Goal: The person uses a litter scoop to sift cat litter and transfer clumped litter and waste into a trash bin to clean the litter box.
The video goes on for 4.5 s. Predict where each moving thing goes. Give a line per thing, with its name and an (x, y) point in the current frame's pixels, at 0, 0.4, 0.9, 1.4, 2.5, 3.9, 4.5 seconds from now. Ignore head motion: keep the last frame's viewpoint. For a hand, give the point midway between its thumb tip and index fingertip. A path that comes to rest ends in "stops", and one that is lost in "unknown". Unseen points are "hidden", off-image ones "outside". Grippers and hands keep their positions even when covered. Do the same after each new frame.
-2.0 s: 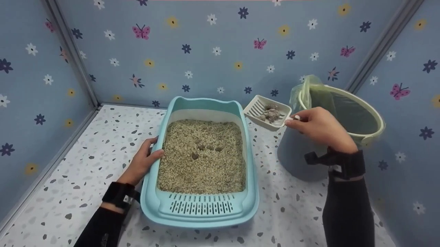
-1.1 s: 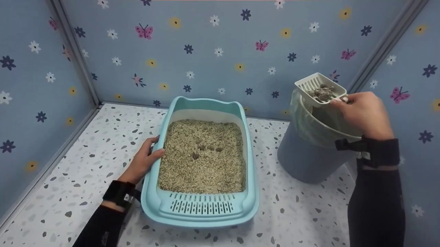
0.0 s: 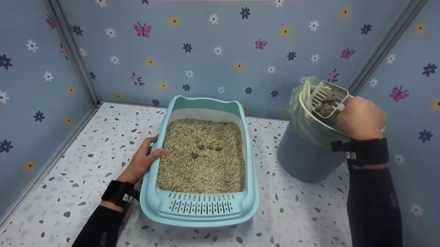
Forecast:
white slotted litter scoop: (329, 100) (327, 99) (327, 97) (307, 87) (224, 154) (210, 166) (204, 159)
right hand: (342, 116) (341, 113) (339, 112) (322, 105) (243, 155) (217, 157) (215, 153)

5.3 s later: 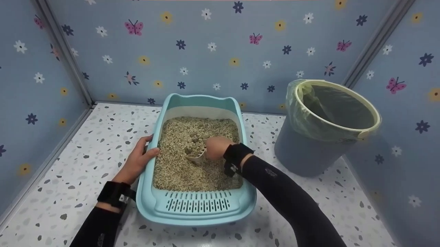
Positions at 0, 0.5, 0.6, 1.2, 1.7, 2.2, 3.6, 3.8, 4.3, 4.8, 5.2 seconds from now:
white slotted litter scoop: (196, 152) (193, 151) (193, 150) (193, 145) (192, 141) (191, 140) (184, 138) (181, 134) (182, 127) (188, 124) (202, 129)
bunch of gray-brown litter clumps: (192, 147) (193, 148) (193, 147) (193, 143) (192, 141) (192, 139) (188, 139) (187, 136) (189, 132) (197, 128) (212, 133)
right hand: (207, 151) (201, 148) (201, 147) (200, 143) (198, 140) (198, 138) (191, 142) (190, 140) (193, 135) (200, 133) (212, 137)

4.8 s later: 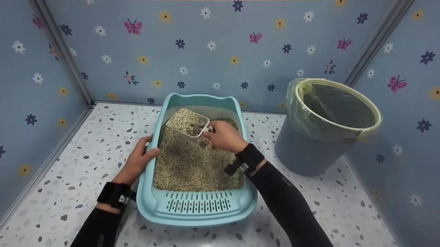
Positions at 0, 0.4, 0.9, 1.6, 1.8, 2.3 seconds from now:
white slotted litter scoop: (188, 123) (202, 129) (212, 139) (221, 143) (225, 144) (222, 147)
bunch of gray-brown litter clumps: (197, 128) (212, 133) (222, 143) (231, 147) (235, 148) (233, 150)
right hand: (200, 133) (213, 137) (226, 145) (236, 147) (240, 147) (236, 150)

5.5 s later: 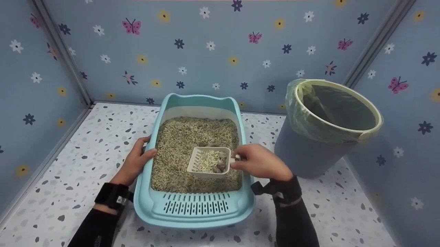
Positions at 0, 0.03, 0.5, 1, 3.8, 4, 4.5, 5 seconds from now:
white slotted litter scoop: hidden hidden (221, 157) (213, 159) (211, 159) (221, 163) (212, 159) (217, 157)
bunch of gray-brown litter clumps: hidden hidden (231, 161) (220, 163) (213, 162) (221, 166) (209, 161) (213, 159)

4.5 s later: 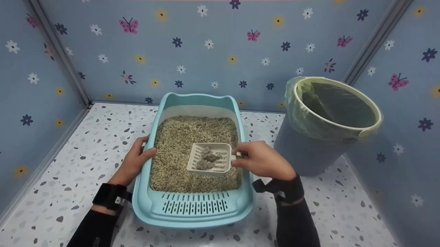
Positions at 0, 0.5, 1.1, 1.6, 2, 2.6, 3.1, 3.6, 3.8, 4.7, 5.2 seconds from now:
white slotted litter scoop: (210, 158) (216, 157) (223, 147) (245, 126) (267, 108) (311, 90) (325, 93) (326, 97) (325, 97) (324, 95) (327, 91)
bunch of gray-brown litter clumps: (208, 160) (212, 158) (220, 147) (243, 126) (265, 108) (310, 92) (325, 95) (323, 99) (322, 99) hidden hidden
right hand: (228, 159) (232, 157) (241, 151) (264, 135) (284, 118) (325, 105) (337, 106) (338, 111) (340, 112) (343, 101) (345, 102)

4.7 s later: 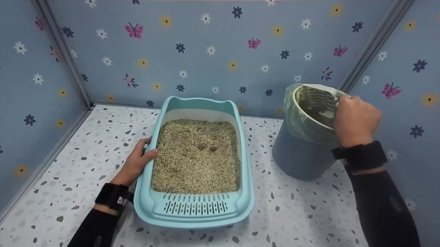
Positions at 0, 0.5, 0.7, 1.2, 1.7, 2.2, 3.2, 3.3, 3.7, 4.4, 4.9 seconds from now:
white slotted litter scoop: (321, 102) (324, 98) (319, 91) (246, 122) (220, 150) (218, 160) (206, 152) (204, 151) (201, 148) (200, 146) (200, 143)
right hand: (339, 108) (341, 108) (337, 108) (265, 129) (238, 147) (220, 153) (210, 147) (208, 147) (210, 144) stops

